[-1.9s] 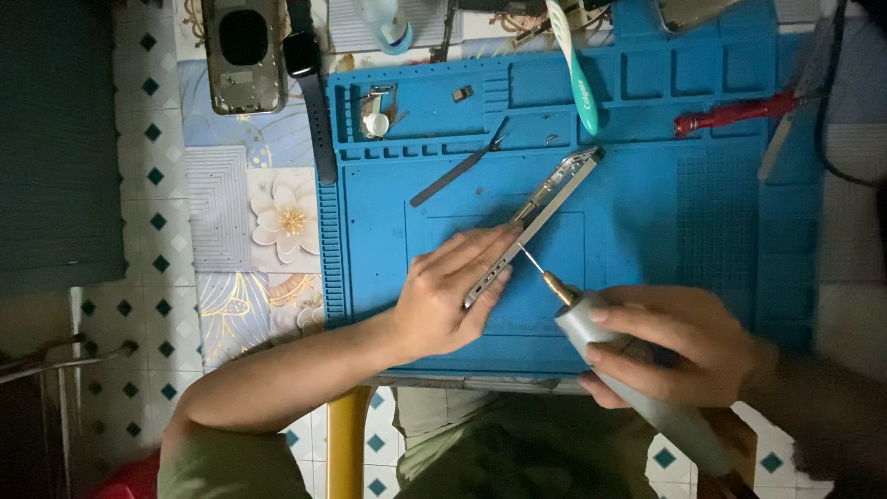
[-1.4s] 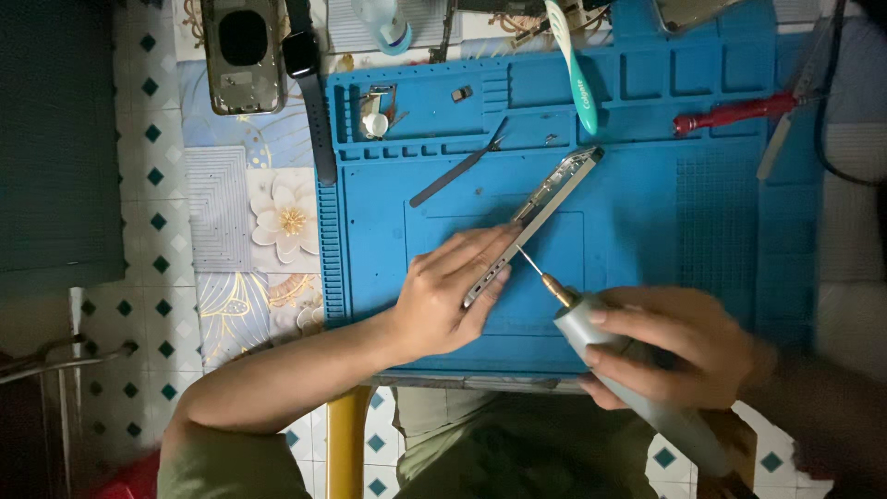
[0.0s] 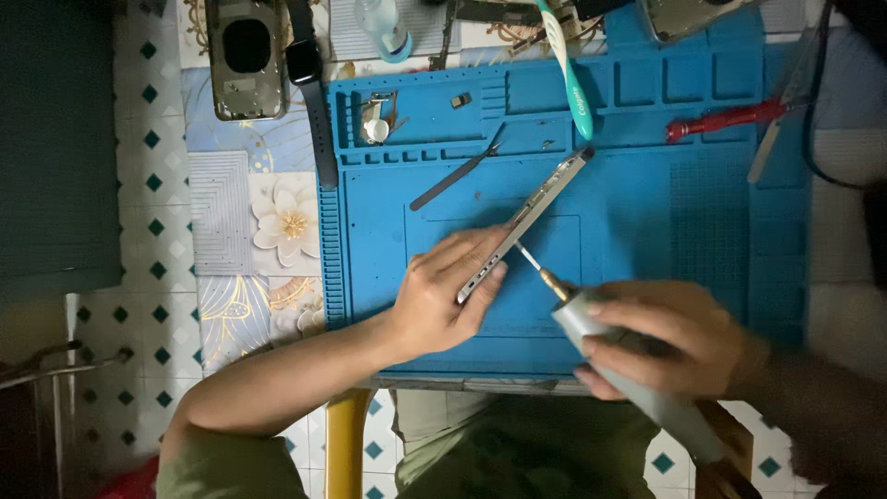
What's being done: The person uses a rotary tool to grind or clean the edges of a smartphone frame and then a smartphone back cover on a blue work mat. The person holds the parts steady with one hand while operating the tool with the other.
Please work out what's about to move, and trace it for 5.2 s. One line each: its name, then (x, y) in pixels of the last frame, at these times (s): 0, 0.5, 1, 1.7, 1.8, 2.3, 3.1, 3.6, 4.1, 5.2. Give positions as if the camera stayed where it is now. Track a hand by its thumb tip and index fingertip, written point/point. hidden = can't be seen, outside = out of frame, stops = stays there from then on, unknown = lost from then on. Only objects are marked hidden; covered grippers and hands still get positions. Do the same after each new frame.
gray rotary tool: (631, 369) (638, 350) (631, 364) (633, 364) (632, 365) (637, 369) (640, 377) (640, 377) (636, 372) (641, 380)
right hand: (585, 373)/(591, 351) (584, 348)/(599, 321) (578, 366)/(590, 344) (580, 368)/(593, 348) (581, 366)/(591, 345) (586, 370)/(599, 350) (590, 377)/(599, 355) (592, 379)/(601, 357) (583, 370)/(597, 352) (592, 381)/(601, 356)

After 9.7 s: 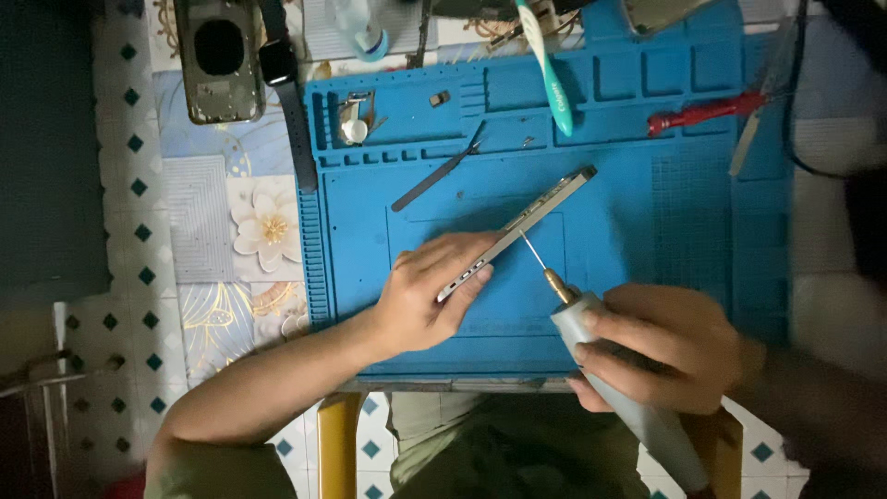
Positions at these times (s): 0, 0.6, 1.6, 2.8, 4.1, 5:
right hand: (575, 375)/(583, 357) (573, 371)/(578, 350) (576, 371)/(587, 353) (585, 366)/(593, 345) (577, 369)/(589, 346) (586, 363)/(596, 343)

